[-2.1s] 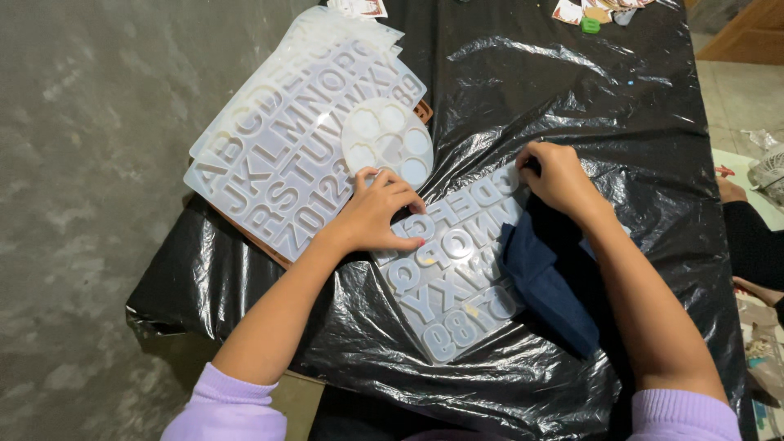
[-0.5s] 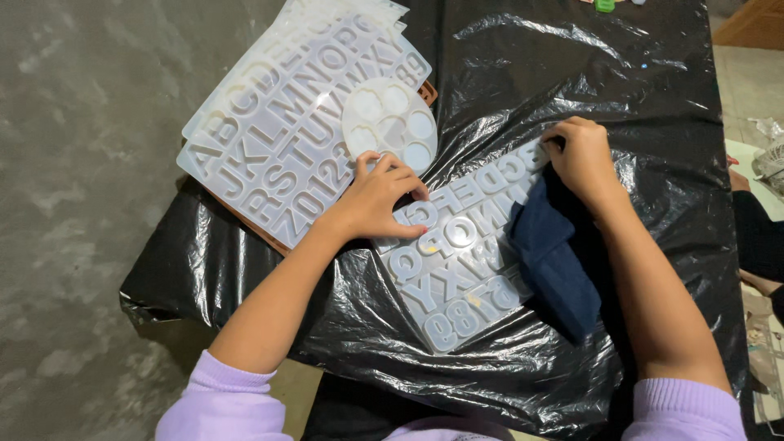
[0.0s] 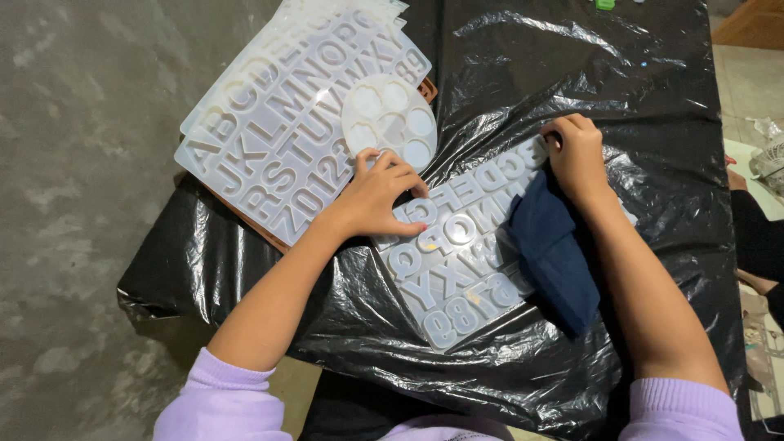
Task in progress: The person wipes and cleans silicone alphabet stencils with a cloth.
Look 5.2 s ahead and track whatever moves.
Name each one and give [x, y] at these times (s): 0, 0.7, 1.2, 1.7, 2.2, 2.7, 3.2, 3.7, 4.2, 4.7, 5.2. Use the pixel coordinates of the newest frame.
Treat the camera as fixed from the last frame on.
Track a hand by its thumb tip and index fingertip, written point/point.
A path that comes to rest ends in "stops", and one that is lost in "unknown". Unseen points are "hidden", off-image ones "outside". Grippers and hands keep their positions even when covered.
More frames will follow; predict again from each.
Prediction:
dark blue cloth: [554, 249] [557, 250] [559, 240] [554, 244] [556, 244] [545, 303] [536, 261] [516, 260] [533, 261] [522, 263] [524, 264]
left hand: [423, 228]/[422, 198] [423, 228]/[420, 199] [424, 228]/[420, 199] [423, 227]/[420, 199] [424, 230]/[419, 201] [424, 230]/[420, 202] [414, 203]/[420, 196] [421, 211]/[418, 197] stops
right hand: [551, 140]/[547, 136] [563, 147]/[560, 144] [562, 136]/[561, 131] [552, 152]/[552, 142] [557, 150]/[547, 144] [480, 285]/[489, 304] [417, 259]/[407, 250] [393, 258]/[383, 265] [422, 251]/[419, 251] [403, 273]/[397, 275] [410, 277]/[398, 272]

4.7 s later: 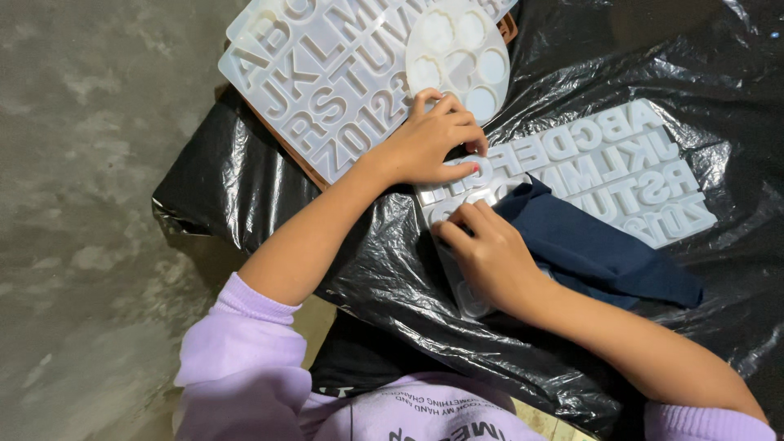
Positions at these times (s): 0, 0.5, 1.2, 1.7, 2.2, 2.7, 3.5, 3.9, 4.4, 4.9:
dark blue cloth: [588, 245] [589, 246] [591, 248] [665, 276] [637, 256] [653, 261] [635, 259] [620, 250] [641, 257] [632, 254]
right hand: [449, 232]/[441, 233] [454, 238]/[443, 230] [453, 234]/[444, 228] [524, 219]/[518, 201] [497, 196]/[497, 184] [503, 200]/[502, 184] [490, 193]/[493, 184] [483, 201]/[478, 197] [506, 207]/[493, 202] [487, 194]/[488, 188]

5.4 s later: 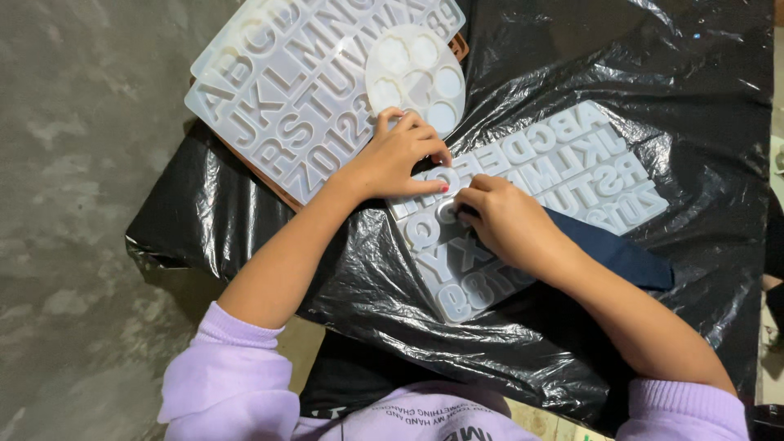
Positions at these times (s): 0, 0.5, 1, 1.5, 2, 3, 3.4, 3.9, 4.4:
dark blue cloth: [603, 250] [607, 249] [597, 278] [598, 277] [582, 265] [557, 277] [554, 277] [555, 269] [559, 275]
right hand: [466, 218]/[463, 207] [470, 218]/[466, 208] [509, 233]/[502, 218] [503, 221]/[497, 207] [489, 189]/[489, 183] [501, 222]/[498, 213] [501, 209]/[505, 198] [487, 185]/[488, 180] [487, 207]/[485, 201]

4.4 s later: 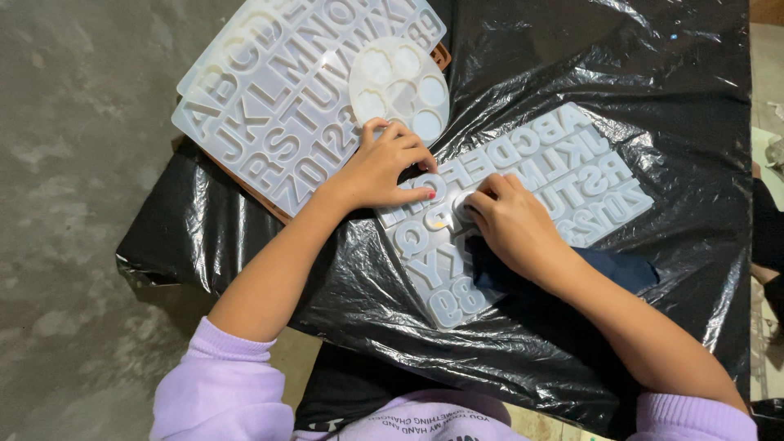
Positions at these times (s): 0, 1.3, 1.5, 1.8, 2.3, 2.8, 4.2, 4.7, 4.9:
dark blue cloth: [549, 277] [548, 264] [547, 263] [546, 264] [548, 261] [546, 272] [542, 262] stops
right hand: [476, 212]/[473, 207] [474, 202]/[468, 191] [468, 202]/[460, 192] [489, 199]/[479, 200] [457, 204]/[452, 204] [485, 219]/[483, 202] [490, 192]/[480, 178] [508, 217]/[501, 206] [499, 205]/[495, 192]

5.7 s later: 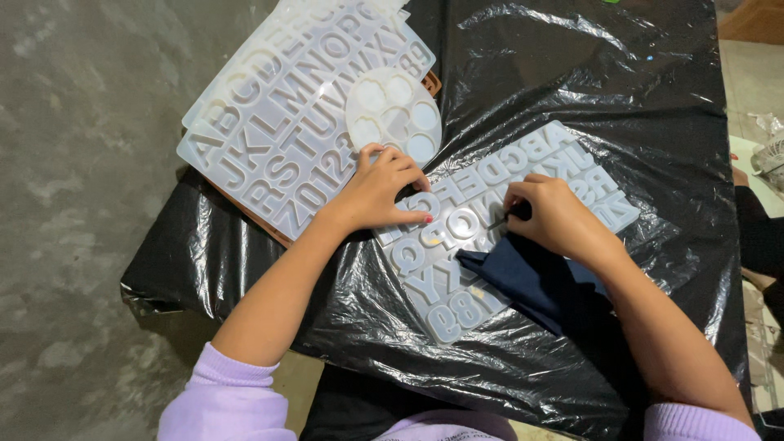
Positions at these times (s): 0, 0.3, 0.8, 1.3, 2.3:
right hand: [510, 220]/[512, 209] [494, 201]/[493, 190] [491, 222]/[490, 211] [481, 208]/[478, 197] [507, 204]/[506, 189]

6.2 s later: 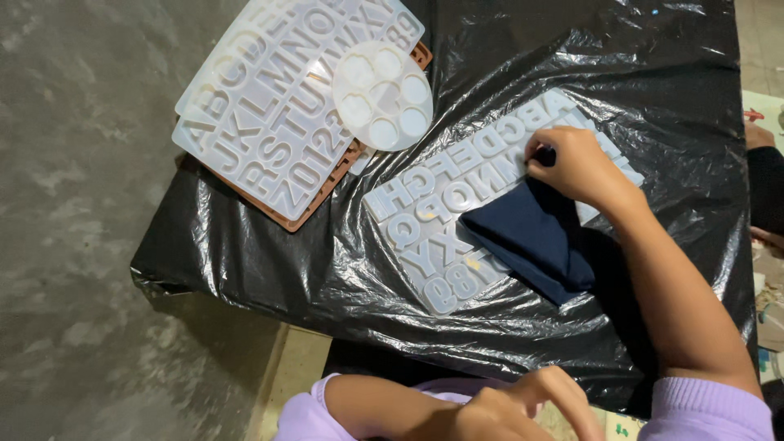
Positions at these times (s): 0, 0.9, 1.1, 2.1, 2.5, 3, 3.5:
right hand: [537, 165]/[530, 161] [537, 154]/[537, 149] [535, 154]/[534, 148] [536, 168]/[532, 164] [521, 154]/[517, 146] [529, 181]/[523, 175] [504, 167]/[501, 164]

